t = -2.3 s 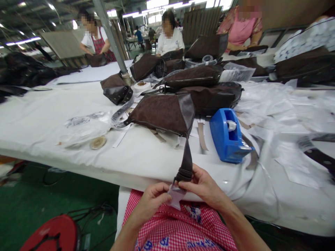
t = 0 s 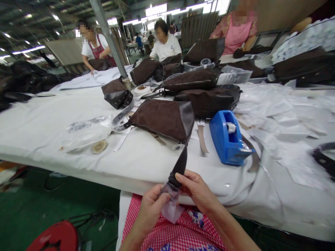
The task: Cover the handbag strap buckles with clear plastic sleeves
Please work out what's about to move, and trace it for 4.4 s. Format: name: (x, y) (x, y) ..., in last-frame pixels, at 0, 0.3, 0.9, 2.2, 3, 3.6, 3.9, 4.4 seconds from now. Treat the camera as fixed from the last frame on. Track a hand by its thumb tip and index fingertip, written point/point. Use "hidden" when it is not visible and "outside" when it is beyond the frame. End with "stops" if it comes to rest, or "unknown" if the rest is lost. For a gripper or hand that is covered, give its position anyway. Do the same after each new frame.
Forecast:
clear plastic sleeve: (172, 204) (174, 207) (175, 205) (180, 206) (175, 200) (173, 202) (174, 204) (175, 206)
left hand: (171, 193)/(174, 193) (170, 191)/(176, 190) (169, 183)/(168, 179) (176, 178)/(175, 182) (179, 181)/(173, 186) (172, 182)/(172, 172) (174, 189)/(176, 187) (176, 179)/(174, 182)
right hand: (175, 175)/(172, 179) (175, 176)/(173, 182) (173, 176)/(172, 178) (181, 193)/(183, 195) (184, 183)/(187, 190) (183, 171)/(189, 171) (181, 173)/(189, 176) (182, 185)/(182, 183)

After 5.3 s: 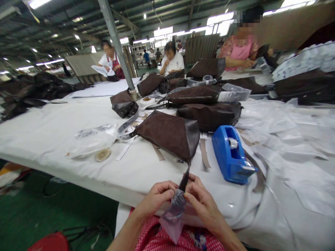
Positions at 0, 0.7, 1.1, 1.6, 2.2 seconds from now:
brown suede handbag with straps: (169, 134) (164, 134) (163, 132) stops
clear plastic sleeve: (174, 216) (176, 203) (176, 195) (175, 171) (173, 178)
left hand: (176, 192)/(176, 198) (179, 174)/(178, 180) (179, 176)/(176, 174) (178, 164)/(176, 175) (173, 179)/(170, 186)
right hand: (185, 193)/(187, 199) (186, 176)/(189, 182) (180, 162)/(183, 167) (181, 158)/(181, 163) (177, 156)/(175, 163)

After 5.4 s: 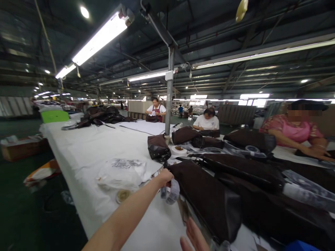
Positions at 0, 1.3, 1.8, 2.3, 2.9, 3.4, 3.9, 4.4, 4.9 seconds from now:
brown suede handbag with straps: (205, 197) (207, 199) (228, 203) (214, 200) (201, 200) (203, 202) (199, 199) (202, 203) (200, 202)

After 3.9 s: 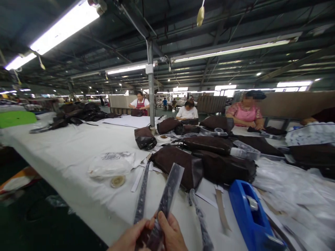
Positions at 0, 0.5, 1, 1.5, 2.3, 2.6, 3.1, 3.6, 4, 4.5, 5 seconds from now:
left hand: (153, 248)/(157, 230) (165, 215)/(165, 230) outside outside/(141, 239) (159, 244)/(166, 240) (161, 230)/(165, 226) (172, 227)/(174, 223) (169, 224)/(169, 216) (173, 222)/(171, 221) (175, 224)/(173, 220) (174, 224)/(175, 217)
right hand: (161, 212)/(154, 219) (174, 227)/(166, 215) (214, 204)/(209, 206) (185, 209)/(181, 212) (173, 222)/(172, 226) (173, 222)/(169, 227) (175, 210)/(178, 220) (176, 216)/(172, 221) (180, 208)/(176, 211) (177, 212)/(173, 214) (179, 211)/(174, 209)

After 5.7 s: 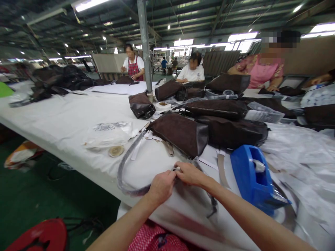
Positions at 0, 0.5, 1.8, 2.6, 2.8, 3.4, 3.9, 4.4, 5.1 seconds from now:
left hand: (173, 180)/(175, 180) (172, 181)/(175, 181) (174, 187)/(176, 182) (181, 193)/(179, 187) (177, 186)/(176, 183) (173, 181)/(172, 180) (173, 184)/(171, 181) (177, 191)/(176, 187) (174, 185)/(172, 184)
right hand: (178, 171)/(173, 171) (180, 173)/(178, 178) (181, 177)/(176, 178) (185, 178)/(180, 180) (181, 175)/(176, 174) (176, 170)/(174, 172) (176, 172)/(171, 170) (177, 177)/(168, 171) (175, 173)/(169, 167)

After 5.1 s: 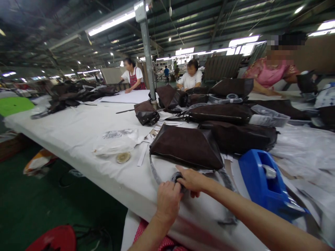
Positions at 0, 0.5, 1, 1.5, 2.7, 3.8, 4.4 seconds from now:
clear plastic sleeve: (228, 190) (228, 190) (228, 190) (201, 185) (205, 193) stops
brown paper strip: (229, 173) (229, 173) (229, 173) (229, 173) (235, 168) (242, 184) (241, 189)
left hand: (181, 192)/(178, 191) (181, 189)/(183, 191) (184, 188)/(182, 188) (184, 184)/(183, 188) (181, 189)/(188, 188) stops
right hand: (181, 179)/(175, 173) (190, 177)/(182, 171) (231, 201)/(231, 203) (195, 187)/(195, 193) (230, 172)/(233, 172) (243, 197)/(234, 186) (233, 196)/(230, 196)

